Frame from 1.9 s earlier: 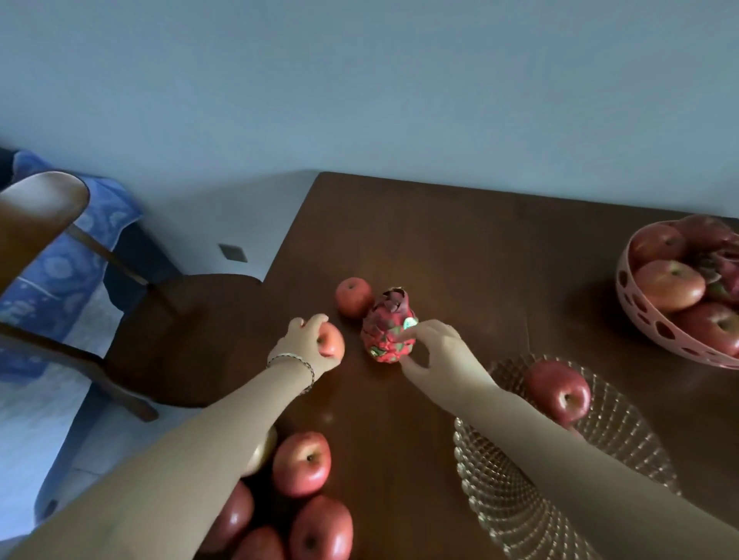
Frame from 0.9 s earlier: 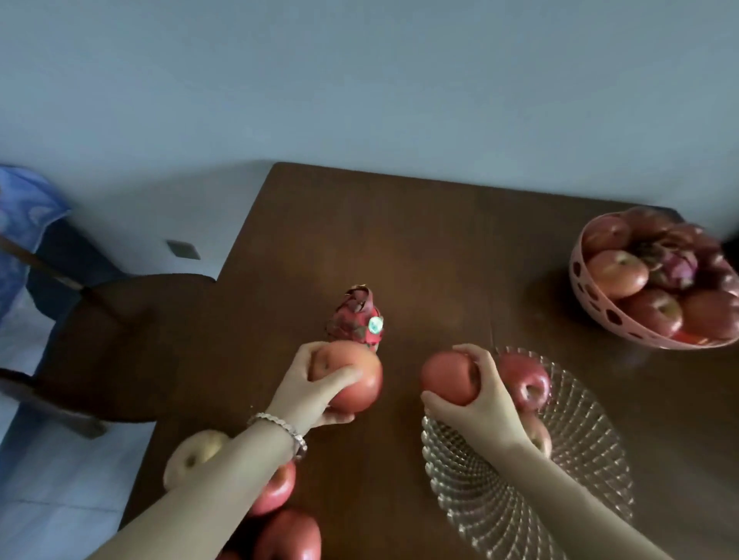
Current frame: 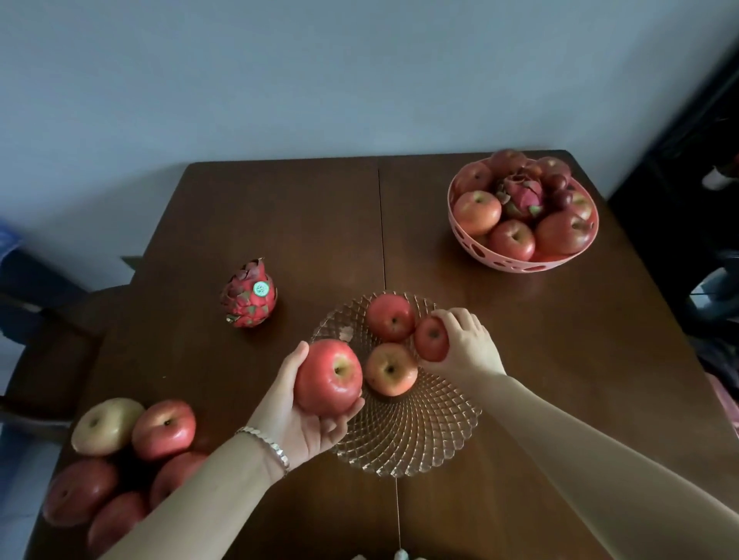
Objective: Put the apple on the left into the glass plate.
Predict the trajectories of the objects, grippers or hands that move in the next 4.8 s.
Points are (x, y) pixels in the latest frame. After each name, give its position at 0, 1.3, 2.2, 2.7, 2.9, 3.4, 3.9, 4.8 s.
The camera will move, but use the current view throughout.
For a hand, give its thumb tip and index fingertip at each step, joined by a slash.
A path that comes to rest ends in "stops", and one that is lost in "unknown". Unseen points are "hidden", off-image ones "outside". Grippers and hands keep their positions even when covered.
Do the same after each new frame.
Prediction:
large red apple: (328, 376) (440, 390) (435, 390) (447, 392) stops
yellow-green apple: (107, 426) (107, 426) (107, 426) (107, 426) (105, 422) (133, 401) (295, 375) (304, 399)
red apple: (164, 430) (164, 430) (164, 430) (164, 430) (158, 428) (195, 394) (388, 426) (377, 418)
left hand: (314, 342)/(352, 378) (396, 384)/(384, 347) (394, 381)/(382, 340) (180, 411)/(167, 375) (137, 428)/(133, 410) (149, 411)/(142, 374) (309, 382)/(294, 338) (291, 373)/(316, 387)
right hand: (415, 363)/(430, 314) (438, 421)/(434, 351) (416, 418)/(445, 361) (231, 415)/(237, 386) (149, 461)/(168, 397) (169, 435)/(179, 365) (376, 465)/(370, 390) (324, 435)/(343, 356)

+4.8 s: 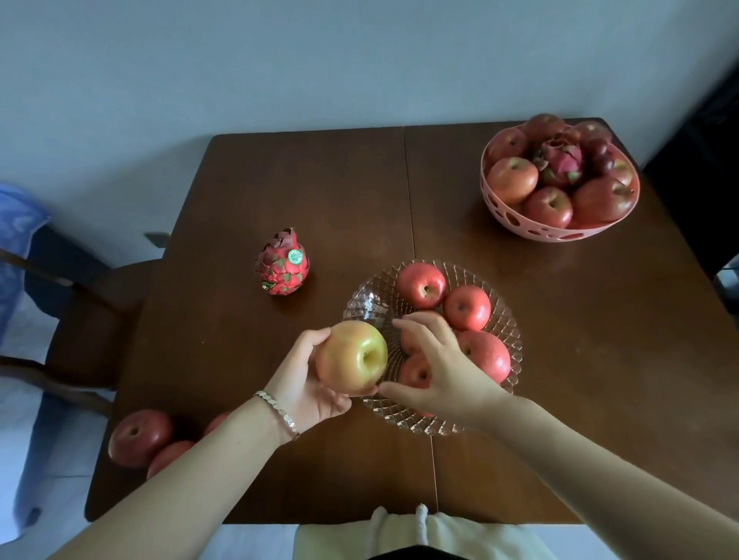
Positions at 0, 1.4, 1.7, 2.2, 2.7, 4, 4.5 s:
yellow-green apple: (350, 357) (370, 344) (370, 343) (375, 349) (377, 352) (382, 357) (384, 357)
red apple: (420, 376) (420, 385) (429, 389) (430, 387) (431, 391) stops
red apple: (221, 424) (221, 424) (221, 424) (221, 424) (221, 424) (221, 424) (269, 403)
left hand: (336, 332)/(360, 346) (392, 358)/(370, 323) (390, 355)/(368, 320) (396, 357)/(372, 326) (397, 366)/(377, 330) (359, 363)/(341, 317) (287, 406)/(271, 365)
right hand: (373, 389)/(386, 317) (422, 417)/(397, 353) (450, 413)/(399, 358) (401, 397)/(436, 353) (425, 432)/(433, 367) (374, 359)/(387, 327) (380, 365)/(384, 327)

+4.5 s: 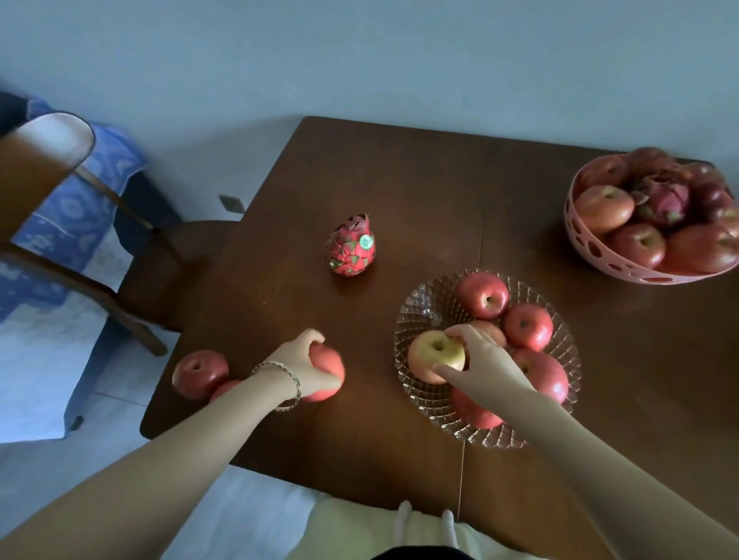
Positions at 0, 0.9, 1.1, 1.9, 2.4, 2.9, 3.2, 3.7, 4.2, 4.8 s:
red apple: (482, 294) (482, 294) (482, 294) (489, 295) (498, 296) (508, 294) stops
red apple: (320, 372) (450, 295) (447, 307) (455, 305) stops
dark red apple: (201, 374) (201, 374) (201, 374) (201, 374) (201, 374) (197, 365) (208, 371) (392, 323) (476, 351) (507, 361)
red apple: (226, 391) (226, 391) (226, 391) (226, 391) (239, 399) (252, 407) (269, 390) (493, 319) (486, 304) (495, 307)
left hand: (336, 379)/(326, 338) (441, 323)/(455, 273) (439, 323)/(459, 288) (466, 313)/(460, 276) (461, 298)/(448, 265) (234, 361)/(224, 337) (232, 385)/(224, 348) (420, 349)/(401, 300) (493, 382)/(490, 318) (512, 393)/(504, 322)
right hand: (433, 362)/(442, 327) (432, 361)/(443, 326) (430, 364)/(440, 328) (470, 287)/(486, 272) (485, 282)/(502, 269) (238, 439)/(247, 373) (250, 421)/(269, 377) (493, 305)/(480, 295) (477, 301)/(482, 279) (500, 301)/(505, 291)

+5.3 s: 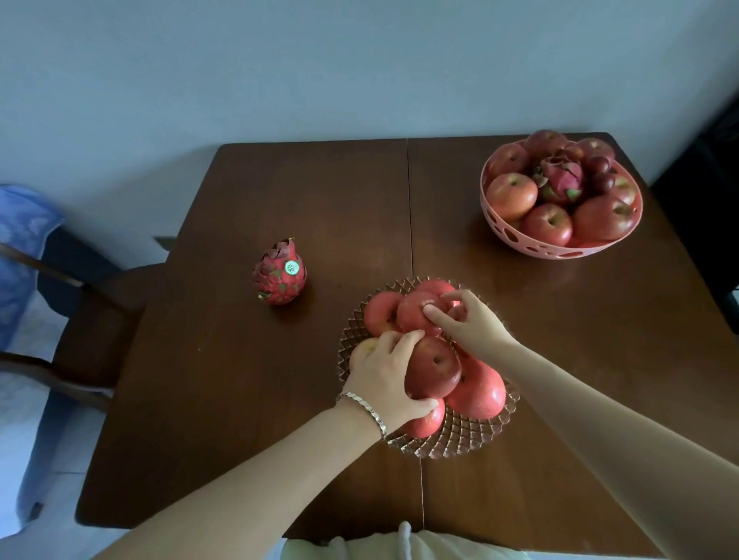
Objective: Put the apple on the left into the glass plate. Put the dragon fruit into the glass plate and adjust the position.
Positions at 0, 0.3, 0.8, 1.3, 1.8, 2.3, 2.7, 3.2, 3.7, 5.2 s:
dragon fruit with sticker: (279, 274) (279, 274) (283, 264) (337, 249) (526, 307) (492, 344) (470, 352) (471, 355) (471, 355) (469, 343)
dark red apple: (431, 367) (429, 367) (437, 363) (437, 363) (447, 364) (424, 371) (404, 354) (407, 354) (408, 356) (418, 379)
red apple: (421, 314) (423, 312) (419, 311) (419, 311) (419, 311) (419, 311) (419, 311) (419, 311) (405, 292) (411, 311)
left hand: (439, 400)/(424, 329) (441, 390)/(413, 320) (308, 280)/(265, 251) (354, 253)/(320, 225) (474, 374)/(474, 309) (426, 417)/(427, 375) (400, 385)/(413, 346) (417, 387)/(418, 318) (427, 381)/(408, 317) (442, 390)/(410, 338)
right hand: (425, 306)/(438, 297) (433, 295)/(438, 286) (387, 267)/(382, 265) (366, 232)/(399, 222) (530, 289)/(520, 284) (482, 320)/(485, 320) (463, 311)/(482, 330) (426, 282)/(439, 270) (381, 304)/(402, 270) (474, 309)/(474, 311)

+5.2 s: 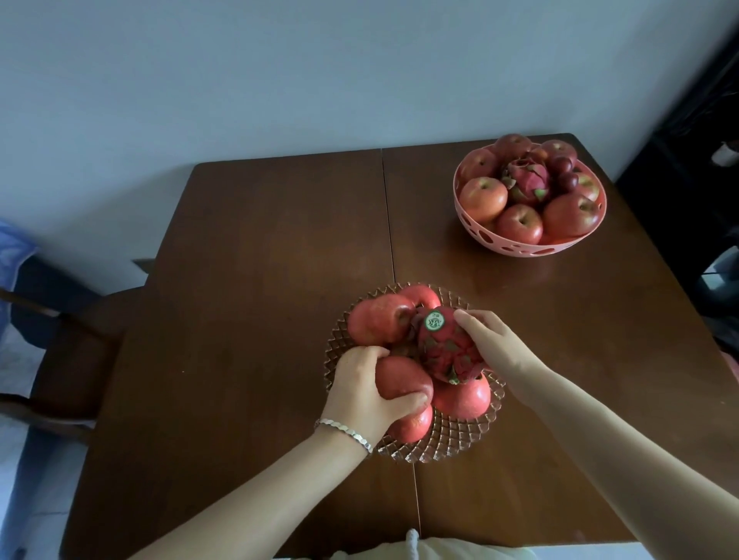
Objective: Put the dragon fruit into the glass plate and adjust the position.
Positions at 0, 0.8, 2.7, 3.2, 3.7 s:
glass plate: (413, 373) (413, 373) hidden hidden (375, 215)
dragon fruit with sticker: (450, 344) (453, 345) hidden hidden (396, 173)
red apple: (420, 299) (420, 299) hidden hidden (380, 154)
large red apple: (462, 394) (462, 394) hidden hidden (405, 227)
red apple: (409, 421) (409, 421) hidden hidden (365, 243)
red apple: (364, 322) (364, 322) hidden hidden (338, 172)
dark red apple: (403, 384) (404, 384) hidden hidden (357, 204)
red apple: (391, 318) (391, 318) hidden hidden (357, 162)

